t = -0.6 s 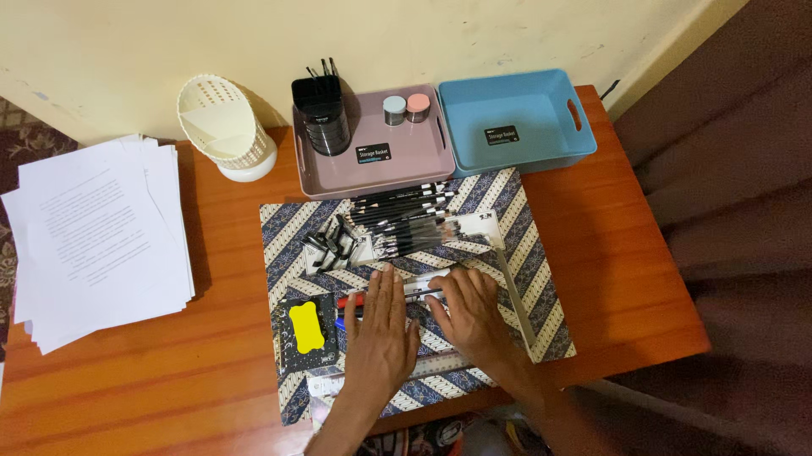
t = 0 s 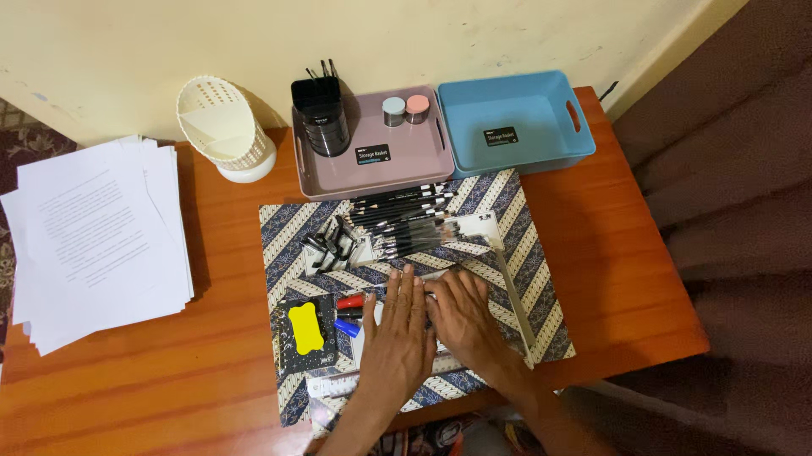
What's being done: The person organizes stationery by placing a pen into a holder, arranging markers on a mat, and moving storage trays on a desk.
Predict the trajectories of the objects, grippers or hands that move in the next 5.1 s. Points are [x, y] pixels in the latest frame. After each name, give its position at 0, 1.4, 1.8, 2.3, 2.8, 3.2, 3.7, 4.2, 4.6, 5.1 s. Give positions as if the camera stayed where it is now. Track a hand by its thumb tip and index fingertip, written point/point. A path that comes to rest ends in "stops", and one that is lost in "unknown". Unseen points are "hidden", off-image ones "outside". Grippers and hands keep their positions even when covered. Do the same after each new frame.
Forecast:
left hand: [428, 332]/[416, 282] [417, 325]/[395, 279] [431, 334]/[418, 286] [418, 327]/[399, 282] [433, 332]/[415, 283] [423, 331]/[404, 283] [420, 324]/[398, 277] [426, 331]/[409, 284] [415, 327]/[389, 277] [423, 324]/[387, 270]

